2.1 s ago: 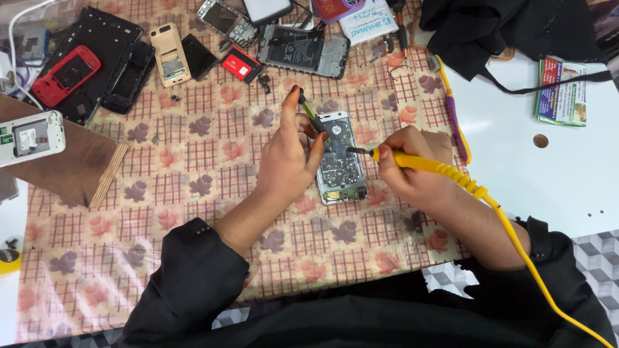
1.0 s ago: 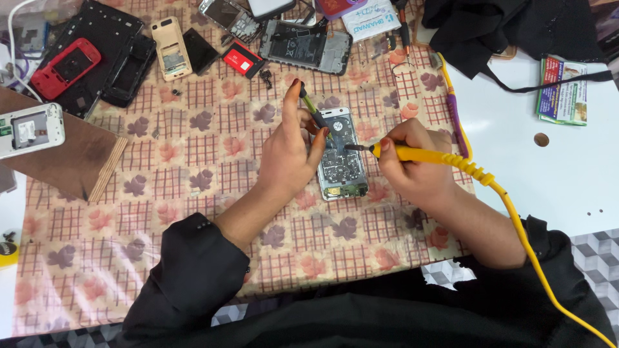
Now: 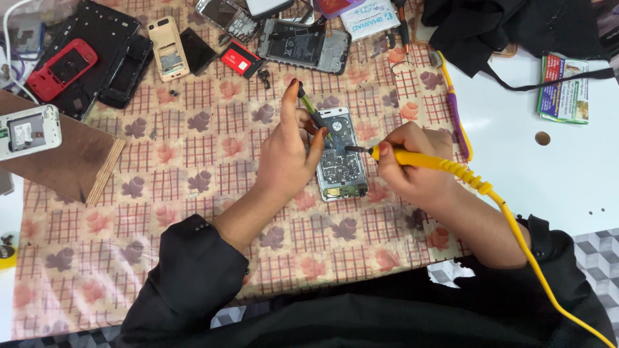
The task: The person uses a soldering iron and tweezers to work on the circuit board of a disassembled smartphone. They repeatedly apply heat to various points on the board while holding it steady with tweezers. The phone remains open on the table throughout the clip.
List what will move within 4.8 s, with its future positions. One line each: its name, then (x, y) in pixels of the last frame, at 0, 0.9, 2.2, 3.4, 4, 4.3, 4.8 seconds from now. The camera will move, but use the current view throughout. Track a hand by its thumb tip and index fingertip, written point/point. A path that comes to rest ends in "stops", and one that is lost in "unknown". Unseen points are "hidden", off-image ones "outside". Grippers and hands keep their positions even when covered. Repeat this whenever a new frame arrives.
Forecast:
yellow soldering iron: (413, 159) (421, 147) (413, 157) (423, 148) (414, 159) (417, 153) (428, 141)
right hand: (381, 143)/(392, 149) (390, 134)/(397, 139) (380, 141)/(391, 145) (390, 132)/(403, 139) (384, 141)/(394, 146) (388, 136)/(398, 143) (395, 126)/(405, 135)

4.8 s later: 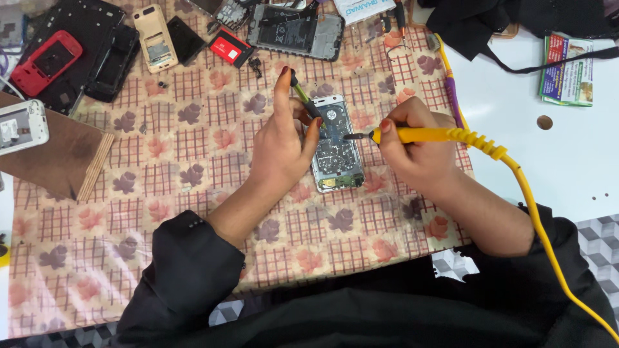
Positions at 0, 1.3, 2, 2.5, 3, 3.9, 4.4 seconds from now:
yellow soldering iron: (418, 134) (418, 135) (414, 141) (409, 145) stops

